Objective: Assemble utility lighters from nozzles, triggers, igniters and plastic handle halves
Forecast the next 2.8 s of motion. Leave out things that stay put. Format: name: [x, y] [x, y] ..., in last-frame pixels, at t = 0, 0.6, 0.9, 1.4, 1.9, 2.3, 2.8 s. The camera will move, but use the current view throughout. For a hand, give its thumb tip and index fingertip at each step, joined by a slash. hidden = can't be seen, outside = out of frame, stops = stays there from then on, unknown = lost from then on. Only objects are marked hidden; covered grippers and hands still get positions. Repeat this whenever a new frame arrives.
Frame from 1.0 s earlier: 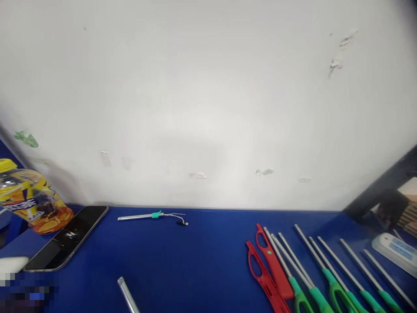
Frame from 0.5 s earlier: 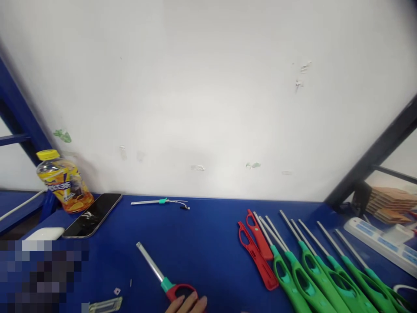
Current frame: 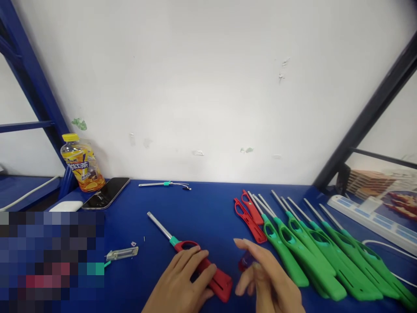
small screwdriver with translucent handle: [246, 261] [248, 267] [246, 269] [248, 272] stops
left hand: [211, 283]/[213, 269] [213, 283]/[215, 269] [215, 287]/[217, 271] [215, 289]/[218, 271] [215, 287]/[219, 271] [216, 289]/[219, 271] [216, 290]/[219, 272]
right hand: [253, 267]/[240, 253] [247, 265]/[239, 253] [249, 270]/[238, 252] [250, 272]/[240, 264] [248, 268]/[242, 259] [247, 271]/[240, 257] [242, 275]/[238, 262]

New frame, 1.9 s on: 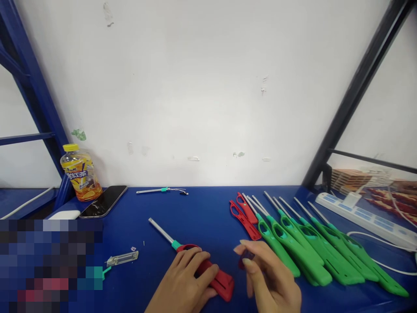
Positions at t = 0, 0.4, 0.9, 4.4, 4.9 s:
assembled red utility lighter: [190, 257] [191, 258] [191, 258] [251, 222] [251, 222]
small screwdriver with translucent handle: [245, 259] [243, 259] [243, 259] hidden [212, 259]
left hand: [215, 284]/[217, 268] [216, 286]/[217, 268] [216, 288]/[218, 268] [168, 196]/[168, 187] [165, 191]/[168, 182]
right hand: [243, 257]/[237, 248] [242, 259]/[235, 246] [237, 263]/[233, 250] [208, 278]/[213, 268] [206, 244]/[203, 229]

